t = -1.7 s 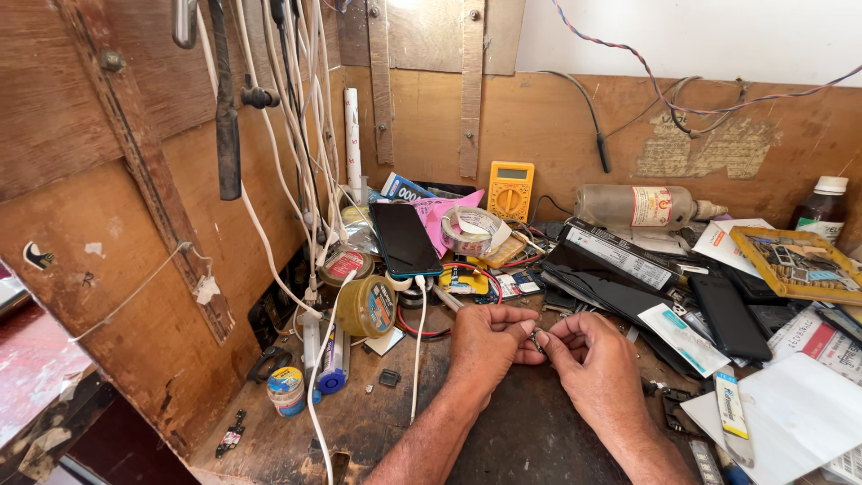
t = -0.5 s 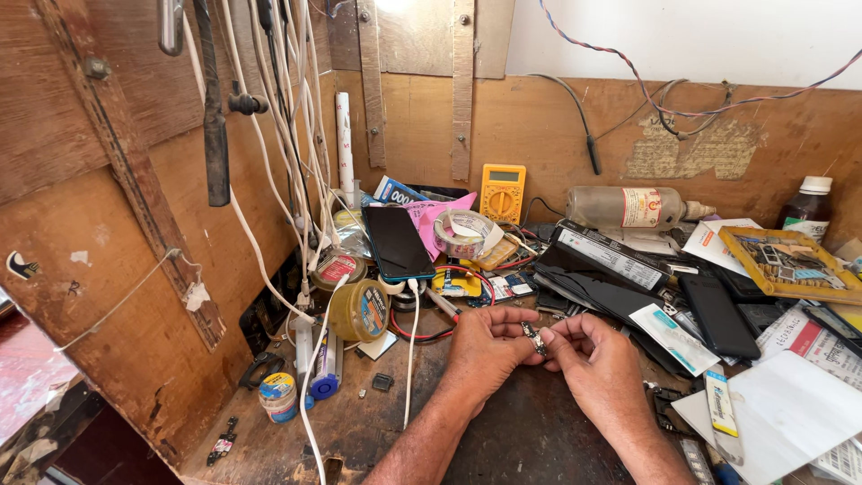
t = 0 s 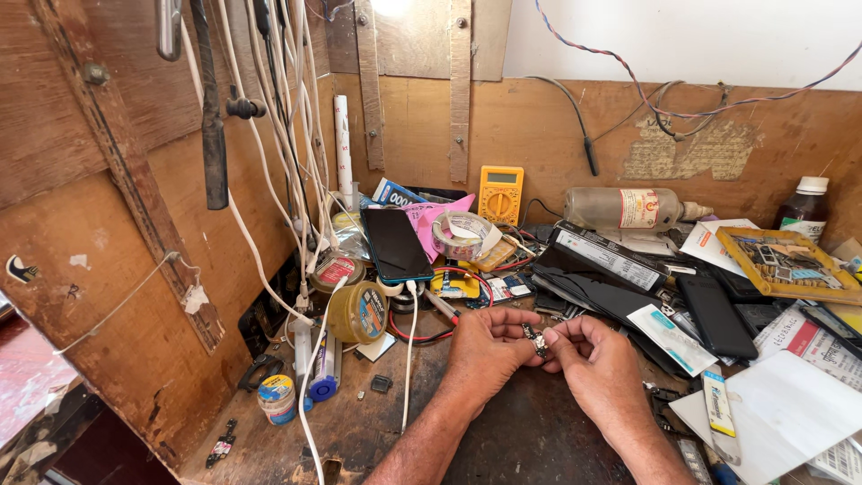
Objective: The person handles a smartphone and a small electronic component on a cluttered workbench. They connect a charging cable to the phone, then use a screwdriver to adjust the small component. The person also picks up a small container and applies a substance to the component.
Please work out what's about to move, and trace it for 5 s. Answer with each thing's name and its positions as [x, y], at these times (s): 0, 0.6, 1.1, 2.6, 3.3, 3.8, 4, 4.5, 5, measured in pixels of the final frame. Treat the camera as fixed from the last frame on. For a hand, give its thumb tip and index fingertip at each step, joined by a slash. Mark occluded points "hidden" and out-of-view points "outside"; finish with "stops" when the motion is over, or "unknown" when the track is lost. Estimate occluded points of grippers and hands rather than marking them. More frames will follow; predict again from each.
left hand: [534, 346]/[537, 323] [522, 336]/[526, 309] [528, 334]/[529, 309] [522, 331]/[528, 321] [523, 326]/[527, 317] [529, 319]/[536, 311] [522, 321]/[527, 309] [518, 327]/[521, 314] [514, 331]/[518, 318]
right hand: [547, 333]/[546, 339] [549, 331]/[547, 322] [548, 335]/[546, 323] [538, 345]/[538, 338] [545, 342]/[545, 326] [555, 341]/[554, 327] [550, 339]/[548, 320] [543, 340]/[543, 332] [535, 347]/[536, 339]

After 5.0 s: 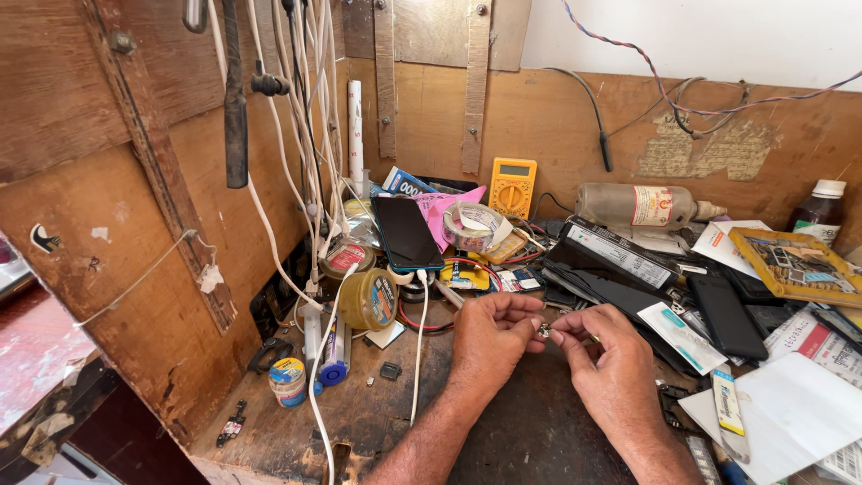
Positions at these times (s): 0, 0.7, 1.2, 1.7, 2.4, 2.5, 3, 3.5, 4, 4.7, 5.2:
left hand: [536, 320]/[540, 307] [538, 325]/[540, 312] [534, 327]/[538, 315] [541, 335]/[543, 312] [538, 336]/[546, 318] [539, 338]/[546, 318] [539, 335]/[541, 316] [538, 337]/[539, 316] [535, 332]/[532, 312] [543, 325]/[543, 320] [545, 327]/[543, 323]
right hand: [558, 336]/[558, 329] [559, 341]/[564, 338] [552, 344]/[557, 337] [556, 340]/[564, 340] [556, 338]/[565, 342] [555, 337]/[566, 341] [564, 332]/[565, 328] [556, 342]/[555, 342] [563, 336]/[555, 324] [573, 329]/[563, 327] [576, 329]/[563, 325]

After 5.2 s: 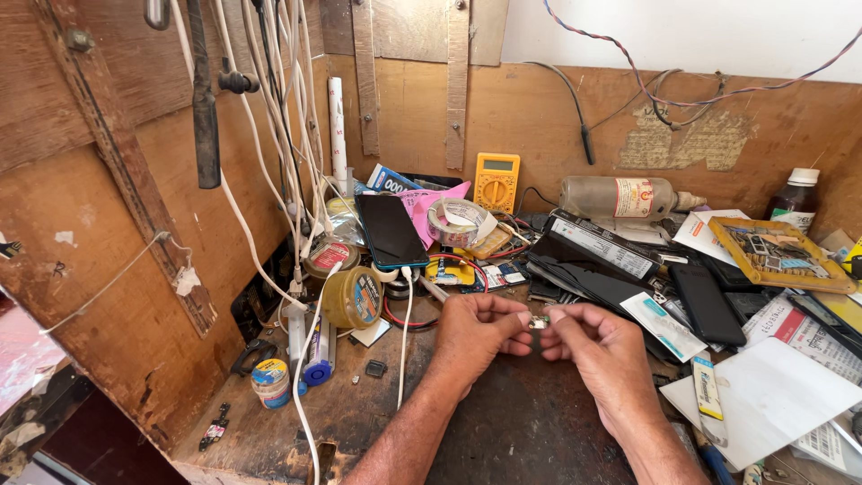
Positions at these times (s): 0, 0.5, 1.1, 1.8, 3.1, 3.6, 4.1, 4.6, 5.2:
small black circuit board: [537, 322] [522, 316] [523, 325] [527, 326] [528, 327] [529, 328] [522, 327] [518, 326] [527, 330]
left hand: [526, 316]/[524, 312] [513, 301]/[512, 314] [520, 311]/[516, 320] [518, 309]/[514, 320] [520, 323]/[523, 320] [522, 318]/[526, 321] [516, 317]/[523, 322] [508, 297]/[522, 321] [520, 315]/[526, 321]
right hand: [555, 316]/[544, 313] [539, 318]/[533, 309] [533, 323]/[532, 330] [541, 319]/[532, 325] [539, 326]/[531, 327] stops

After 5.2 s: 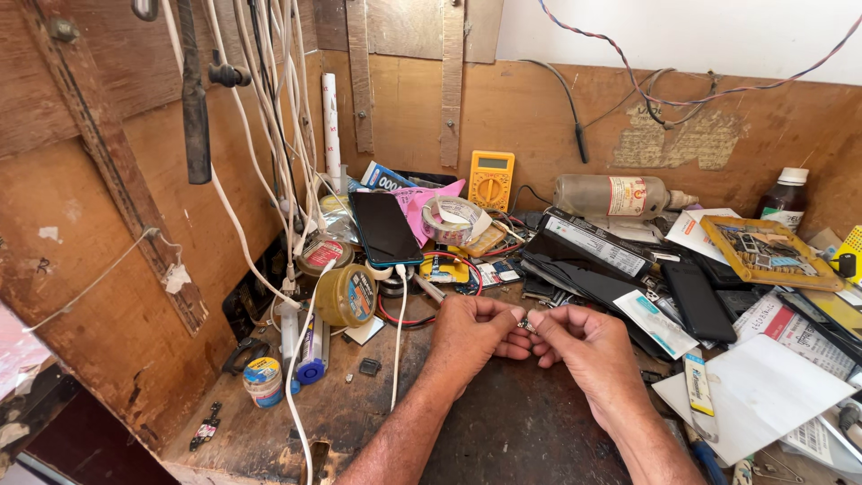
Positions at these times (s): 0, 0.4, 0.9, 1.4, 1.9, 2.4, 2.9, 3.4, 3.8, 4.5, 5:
right hand: [538, 317]/[531, 325] [535, 319]/[531, 325] [552, 306]/[539, 313] [549, 311]/[538, 317] [551, 313]/[539, 312] [542, 320]/[535, 310] [537, 326]/[545, 295] [541, 317]/[532, 313] [534, 323]/[529, 326] stops

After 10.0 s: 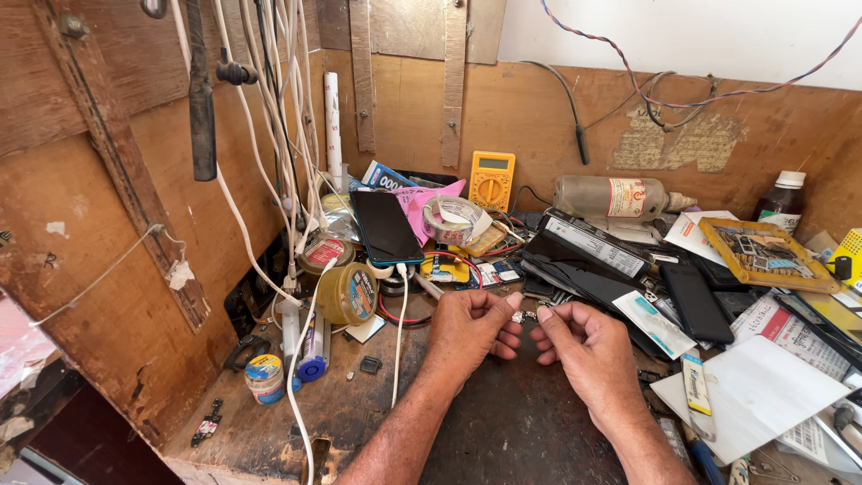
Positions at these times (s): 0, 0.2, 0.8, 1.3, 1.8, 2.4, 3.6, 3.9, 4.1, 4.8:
small black circuit board: [520, 315] [518, 315] [530, 326] [530, 343] stops
small jar with blue and yellow lid: [265, 379] [265, 379] [265, 379] [265, 379] [265, 379] [265, 379] hidden hidden [283, 374] [477, 346]
left hand: [517, 296]/[515, 316] [516, 298]/[515, 313] [530, 323]/[535, 301] [535, 339]/[548, 299] [520, 333]/[542, 304] [512, 329]/[516, 301] [300, 289]/[334, 248] [249, 387]/[261, 336] [220, 426]/[239, 358] [481, 380]/[463, 315]
right hand: [543, 312]/[537, 323] [544, 312]/[538, 320] [586, 304]/[577, 308] [596, 306]/[589, 310] [582, 306]/[577, 311] [561, 308]/[557, 314] [565, 306]/[561, 309] [565, 315]/[563, 318] [566, 317]/[562, 320] [546, 318]/[540, 315]

